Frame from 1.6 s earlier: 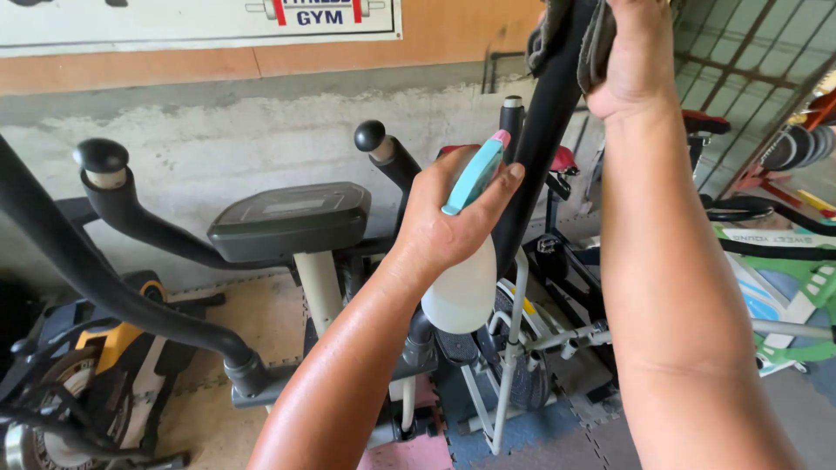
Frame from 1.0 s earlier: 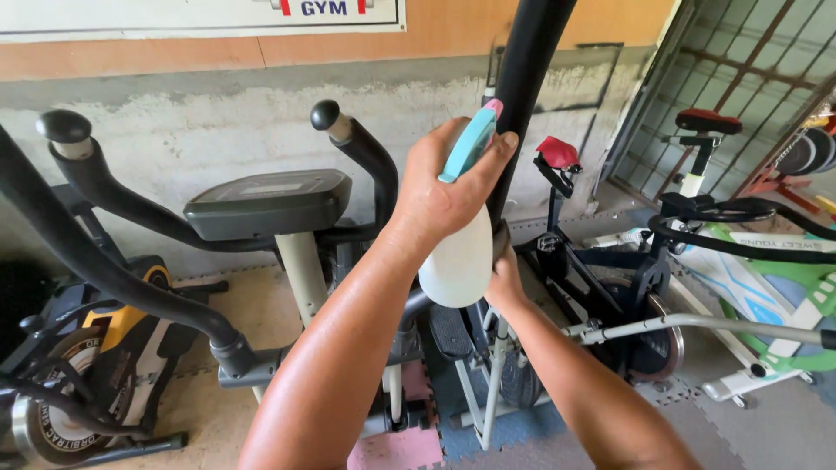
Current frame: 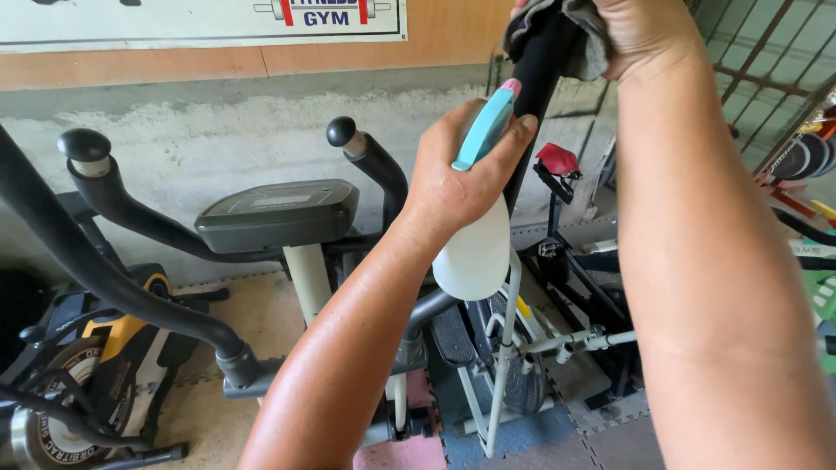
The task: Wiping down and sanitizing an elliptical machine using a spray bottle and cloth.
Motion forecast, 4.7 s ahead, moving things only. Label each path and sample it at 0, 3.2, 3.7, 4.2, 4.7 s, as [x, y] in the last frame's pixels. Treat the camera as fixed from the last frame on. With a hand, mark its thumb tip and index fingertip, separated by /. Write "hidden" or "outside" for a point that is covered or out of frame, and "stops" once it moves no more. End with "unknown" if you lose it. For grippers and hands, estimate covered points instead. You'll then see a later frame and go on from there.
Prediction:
white spray bottle with turquoise trigger head: [474, 219] [471, 240] [450, 286] [418, 312] [389, 332]
grey-olive cleaning cloth: [572, 31] hidden [510, 248] [527, 158] [466, 290]
left hand: [532, 126]/[506, 136] [519, 162]/[498, 171] [488, 221]/[468, 224] [455, 259]/[440, 264] [427, 284]/[424, 280]
right hand: outside [532, 33]/[549, 49] [477, 250]/[507, 223] [560, 166]/[566, 126] [439, 325]/[441, 298]

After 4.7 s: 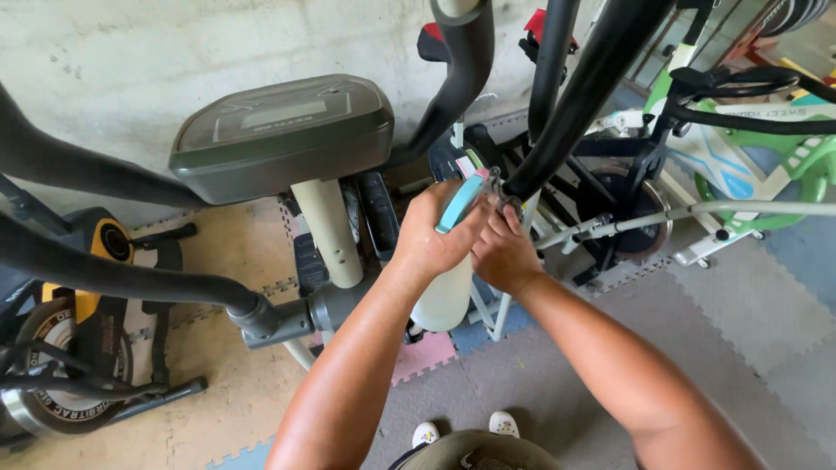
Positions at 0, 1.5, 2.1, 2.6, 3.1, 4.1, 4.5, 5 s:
white spray bottle with turquoise trigger head: [447, 264] [460, 270] [535, 244] [581, 226] [578, 243] [431, 319] [402, 323] [391, 328]
grey-olive cleaning cloth: [503, 200] [558, 35] [496, 222] [559, 107] [546, 36] [456, 265] [509, 252] [434, 241]
left hand: [488, 202]/[478, 196] [495, 206]/[481, 211] [538, 182]/[522, 191] [592, 157]/[569, 168] [576, 171]/[559, 182] [449, 257]/[436, 261] [429, 267]/[419, 268] [420, 273]/[409, 274]
right hand: [476, 243]/[474, 213] [562, 77]/[581, 10] [490, 236]/[480, 230] [574, 119]/[563, 88] outside [442, 268]/[444, 246] [495, 265]/[504, 247] [446, 249]/[448, 213]

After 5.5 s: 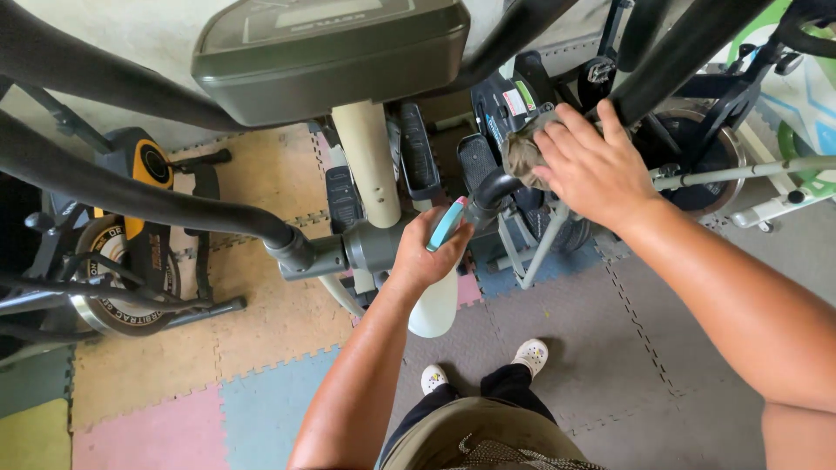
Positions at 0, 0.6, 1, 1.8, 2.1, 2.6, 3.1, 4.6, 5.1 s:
white spray bottle with turquoise trigger head: [436, 279] [423, 297] [414, 300] [413, 303] [427, 303] [445, 293] [452, 295] [536, 266] [546, 252]
grey-olive cleaning cloth: [528, 151] [470, 213] [460, 209] [457, 216] [456, 218] [497, 222] [492, 218] [509, 202] [506, 211]
left hand: [471, 228]/[458, 230] [446, 243]/[438, 243] [434, 247]/[426, 251] [434, 253]/[427, 253] [451, 250]/[441, 252] [466, 244]/[458, 245] [476, 246]/[467, 250] [531, 215]/[522, 217] [546, 206]/[534, 206]
right hand: [530, 172]/[540, 135] [465, 248]/[462, 234] [464, 231]/[455, 211] [431, 216]/[429, 207] [471, 247]/[453, 235] [503, 221]/[520, 191] [499, 219]/[503, 199] [508, 170]/[491, 179] [506, 168]/[489, 174]

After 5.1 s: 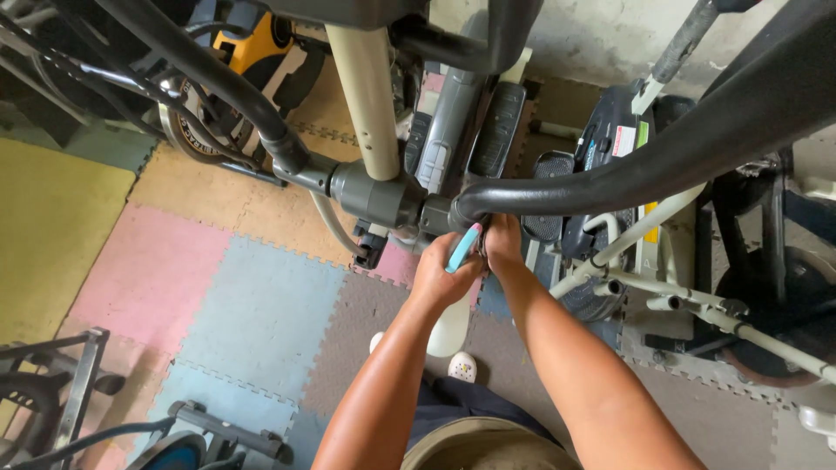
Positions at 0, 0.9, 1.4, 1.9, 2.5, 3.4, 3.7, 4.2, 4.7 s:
white spray bottle with turquoise trigger head: [451, 303] [425, 301] [385, 283] [353, 274] [346, 275] [371, 277] [378, 283] [396, 282] [430, 266]
grey-olive cleaning cloth: [482, 243] [462, 243] [455, 235] [446, 225] [451, 182] [452, 180] [461, 201] [477, 189] [602, 272]
left hand: [480, 261]/[473, 254] [444, 258]/[435, 250] [413, 248]/[409, 239] [389, 243]/[392, 233] [388, 250]/[388, 240] [407, 239]/[406, 233] [412, 240]/[407, 236] [427, 236]/[420, 234] [477, 224]/[470, 217]
right hand: [507, 202]/[490, 199] [492, 205]/[479, 197] [495, 190]/[491, 191] [428, 229]/[465, 220] [431, 223]/[426, 197] [422, 218]/[415, 210] [471, 220]/[452, 200] [471, 222]/[461, 208] [648, 276]/[643, 251]

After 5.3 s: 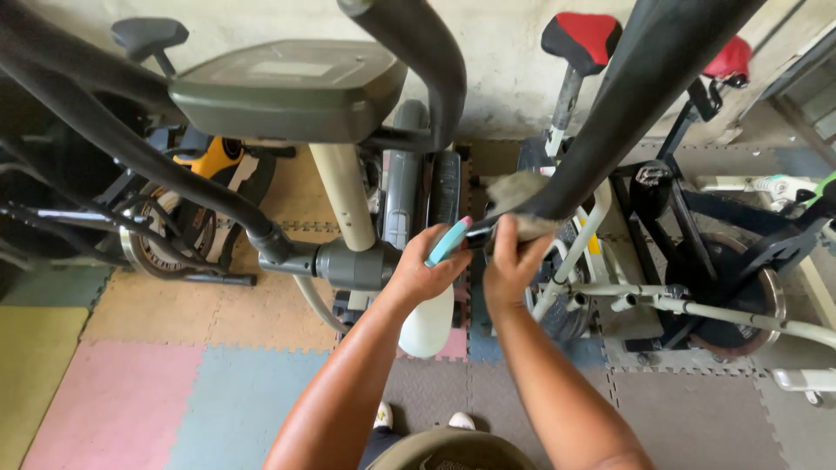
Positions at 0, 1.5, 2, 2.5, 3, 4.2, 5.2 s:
white spray bottle with turquoise trigger head: [430, 299] [349, 300] [328, 297] [292, 299] [289, 298] [312, 313] [283, 315]
grey-olive cleaning cloth: [525, 204] [508, 203] [533, 183] [425, 243] [394, 239] [412, 292] [371, 240]
left hand: [469, 253]/[461, 246] [390, 266]/[386, 258] [365, 267]/[364, 257] [327, 267]/[326, 259] [322, 268]/[321, 262] [347, 286]/[348, 282] [312, 279]/[312, 275]
right hand: [512, 222]/[535, 209] [456, 245]/[460, 215] [448, 210]/[482, 206] [399, 266]/[404, 269] [379, 268]/[390, 236] [411, 309]/[413, 297] [349, 263]/[362, 235]

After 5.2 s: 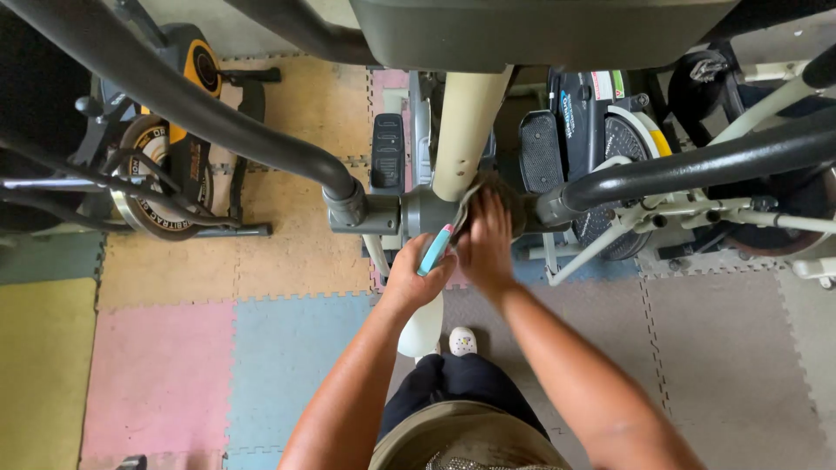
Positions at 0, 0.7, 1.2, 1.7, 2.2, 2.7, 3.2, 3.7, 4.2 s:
white spray bottle with turquoise trigger head: [423, 303] [419, 326] [393, 320] [359, 308] [341, 293] [358, 300] [356, 313] [367, 322] [384, 301]
grey-olive cleaning cloth: [491, 204] [473, 218] [461, 227] [413, 235] [430, 212] [436, 224] [446, 239] [407, 208] [467, 240]
left hand: [451, 259]/[445, 253] [434, 275]/[426, 267] [408, 268]/[399, 263] [385, 266]/[379, 252] [380, 260]/[376, 247] [387, 265]/[388, 257] [384, 277]/[386, 265] [389, 279]/[388, 267] [403, 254]/[400, 245]
right hand: [467, 232]/[478, 198] [464, 181]/[462, 186] [441, 269]/[441, 233] [394, 208]/[400, 209] [406, 248]/[402, 220] [413, 258]/[422, 231] [432, 264]/[432, 238] [385, 221]/[389, 201] [479, 227]/[479, 216]

